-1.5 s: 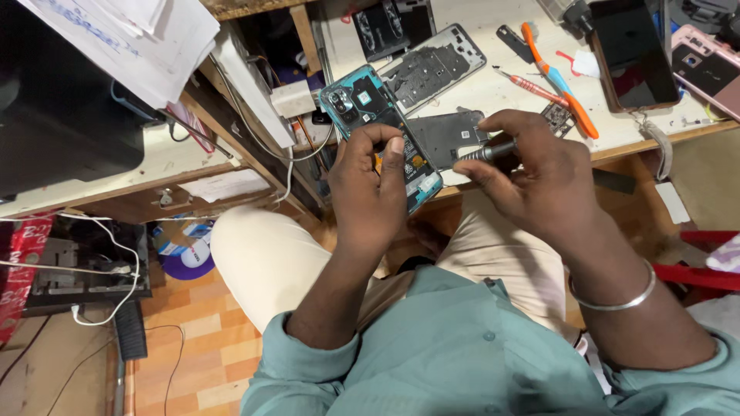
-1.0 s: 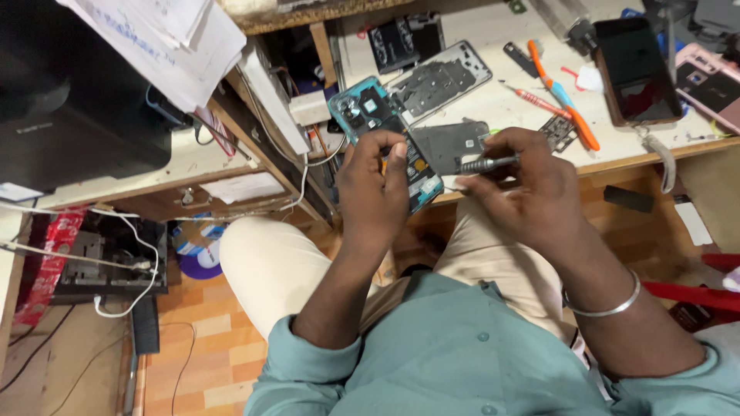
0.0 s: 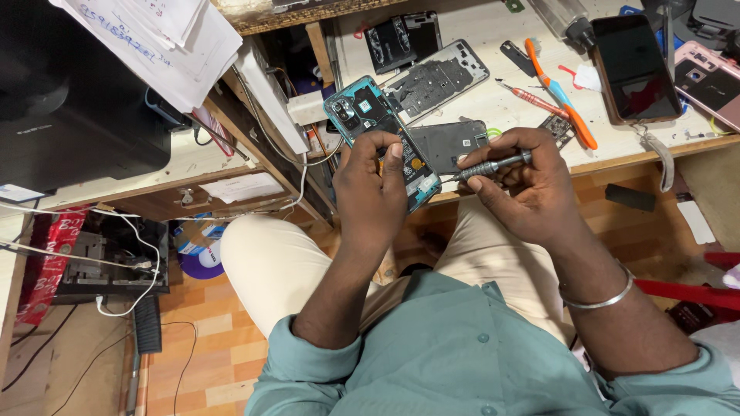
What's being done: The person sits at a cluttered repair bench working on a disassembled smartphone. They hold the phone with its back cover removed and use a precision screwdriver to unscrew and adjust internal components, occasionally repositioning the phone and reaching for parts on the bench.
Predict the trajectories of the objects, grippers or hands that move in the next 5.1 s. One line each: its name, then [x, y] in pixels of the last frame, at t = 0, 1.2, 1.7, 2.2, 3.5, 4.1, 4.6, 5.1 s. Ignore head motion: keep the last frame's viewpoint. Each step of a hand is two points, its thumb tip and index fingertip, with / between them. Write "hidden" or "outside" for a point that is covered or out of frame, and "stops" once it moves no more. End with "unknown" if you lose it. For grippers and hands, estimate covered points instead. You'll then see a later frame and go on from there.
teal smartphone with back cover removed: [382, 142] [378, 142] [380, 140] [380, 141] [386, 125] [381, 126] [389, 135] [396, 130]
silver precision screwdriver: [491, 166] [471, 171] [472, 121] [451, 125] [491, 156] [464, 173] stops
left hand: [398, 146]/[393, 141] [393, 144]/[390, 140] [393, 144]/[388, 138] [394, 147]/[387, 142] [407, 164]/[386, 110] [401, 168]/[384, 111] [411, 170]/[390, 119] [415, 168]/[398, 115]
right hand: [474, 183]/[496, 142] [460, 187]/[468, 136] [461, 132]/[488, 95] [448, 137]/[467, 99] [473, 169]/[500, 127] [450, 183]/[467, 143] [457, 190]/[467, 148] [466, 182]/[502, 133]

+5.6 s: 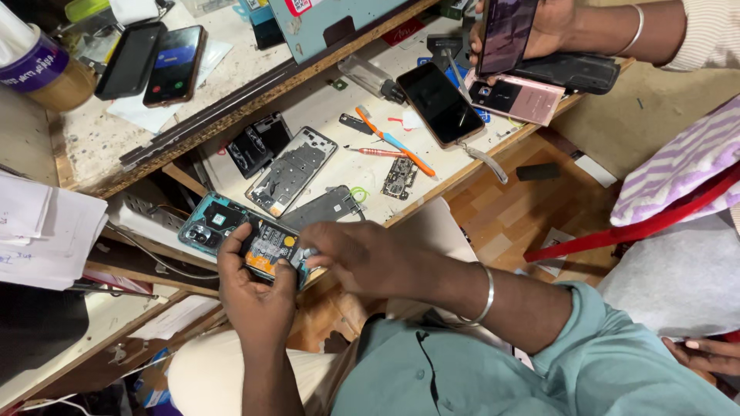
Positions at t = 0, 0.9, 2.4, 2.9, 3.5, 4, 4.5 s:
teal smartphone with back cover removed: [246, 239] [248, 239] [205, 260] [232, 249] [235, 246] [232, 244] [225, 226]
silver precision screwdriver: [308, 252] [309, 195] [305, 210] [326, 188] [336, 185] [334, 213] [340, 187]
left hand: [282, 263]/[246, 226] [277, 262]/[242, 228] [217, 267]/[189, 259] [260, 259]/[251, 246] [263, 251]/[245, 234] [263, 251]/[243, 232] [256, 235]/[235, 215]
right hand: [309, 265]/[304, 238] [300, 207]/[304, 179] [300, 223]/[292, 196] [322, 199]/[324, 166] [333, 196]/[336, 166] [334, 227]/[320, 203] [338, 197]/[335, 172]

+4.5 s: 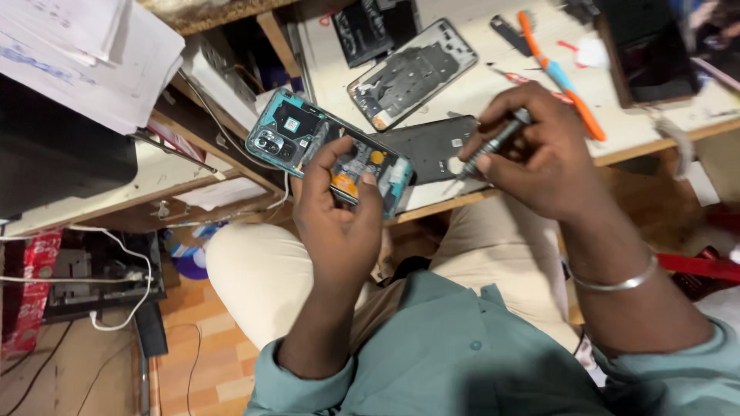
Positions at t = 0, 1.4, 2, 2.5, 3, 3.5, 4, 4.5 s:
teal smartphone with back cover removed: [330, 153] [324, 108] [354, 158] [377, 162] [371, 135] [344, 73] hidden hidden
silver precision screwdriver: [490, 147] [492, 93] [443, 132] [471, 135] [482, 7] outside outside outside
left hand: [364, 176]/[345, 140] [362, 143]/[349, 108] [388, 179]/[381, 163] [403, 178]/[399, 176] [388, 152]/[388, 148] [352, 76]/[348, 75] unknown
right hand: [480, 158]/[493, 123] [483, 96]/[524, 55] [437, 143]/[456, 101] [468, 141]/[490, 102] [462, 10]/outside outside outside outside

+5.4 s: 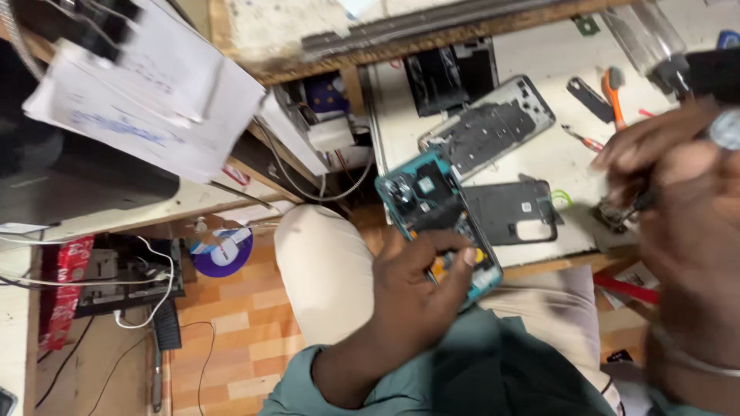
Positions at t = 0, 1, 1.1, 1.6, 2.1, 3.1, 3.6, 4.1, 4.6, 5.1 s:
teal smartphone with back cover removed: [438, 225] [458, 240] [458, 240] [457, 246] [425, 236] [426, 233] [410, 212] [368, 206] [361, 155] [376, 165]
silver precision screwdriver: [676, 168] [563, 236] [563, 236] [568, 240] [572, 254] [545, 254] [523, 235] [491, 175] [463, 124] [471, 158]
left hand: [465, 259]/[461, 251] [490, 267]/[484, 255] [490, 268]/[483, 256] [492, 275]/[475, 246] [464, 276]/[429, 221] [465, 274]/[427, 223] [453, 254]/[402, 201] [424, 229]/[366, 191] [413, 180]/[364, 148] [417, 181]/[377, 149]
right hand: [687, 142]/[628, 149] [567, 242]/[592, 222] [565, 243]/[591, 220] [565, 249]/[598, 222] [556, 259]/[597, 236] [524, 263]/[550, 234] [516, 251]/[536, 212] [492, 221]/[508, 186] [471, 159]/[489, 104] [490, 163]/[482, 145]

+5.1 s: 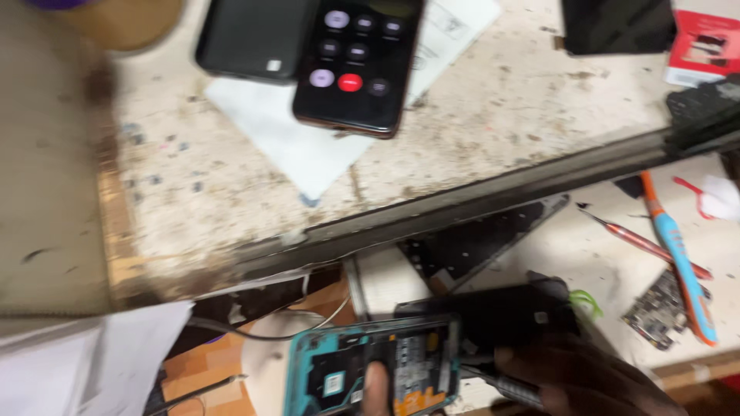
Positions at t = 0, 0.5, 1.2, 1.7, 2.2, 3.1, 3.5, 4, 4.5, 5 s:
teal smartphone with back cover removed: [373, 372] [383, 389] outside outside outside outside outside outside outside outside
silver precision screwdriver: [515, 388] [554, 414] outside outside outside outside outside outside outside outside
left hand: [433, 390]/[374, 347] outside/[386, 377] outside outside outside outside outside outside outside outside
right hand: [544, 399]/[530, 371] outside/[568, 392] outside outside outside outside outside outside outside outside

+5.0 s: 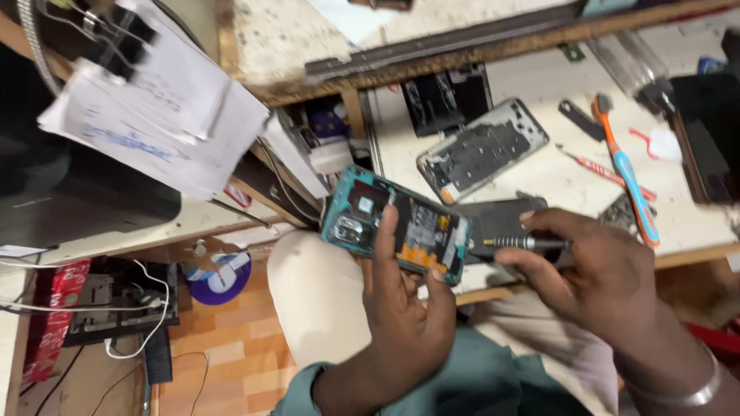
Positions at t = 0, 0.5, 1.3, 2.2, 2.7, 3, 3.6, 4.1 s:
teal smartphone with back cover removed: [395, 225] [394, 236] [397, 226] [405, 226] [422, 230] [428, 230] [441, 235] [440, 238]
silver precision screwdriver: [523, 243] [519, 257] [534, 244] [544, 232] [571, 224] [541, 225] [556, 239] [553, 242]
left hand: [433, 274]/[391, 214] [431, 282]/[384, 221] [435, 275]/[387, 216] [448, 269]/[374, 217] [473, 266]/[451, 228] [475, 263]/[467, 240] [485, 265]/[477, 256] [484, 269]/[475, 257]
right hand: [508, 264]/[526, 219] [499, 273]/[522, 231] [523, 258]/[545, 223] [537, 249]/[551, 209] [565, 231]/[589, 196] [543, 237]/[557, 199] [543, 251]/[569, 214] [544, 252]/[569, 215]

